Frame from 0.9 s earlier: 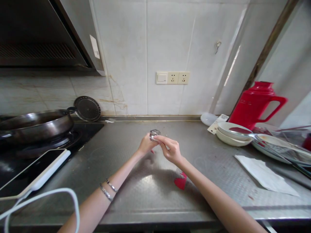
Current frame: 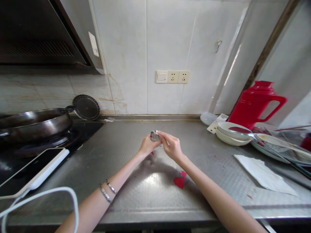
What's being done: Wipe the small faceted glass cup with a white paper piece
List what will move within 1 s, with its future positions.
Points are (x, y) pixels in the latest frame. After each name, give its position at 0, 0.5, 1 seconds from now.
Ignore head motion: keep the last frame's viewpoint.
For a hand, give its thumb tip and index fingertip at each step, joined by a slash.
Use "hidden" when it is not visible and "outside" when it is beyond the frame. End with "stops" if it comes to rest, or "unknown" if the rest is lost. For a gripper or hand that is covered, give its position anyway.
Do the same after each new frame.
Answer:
small white paper piece: (157, 132) (156, 134) (152, 138)
right hand: (162, 138)/(156, 134) (162, 139)/(154, 135) (158, 143)/(151, 140)

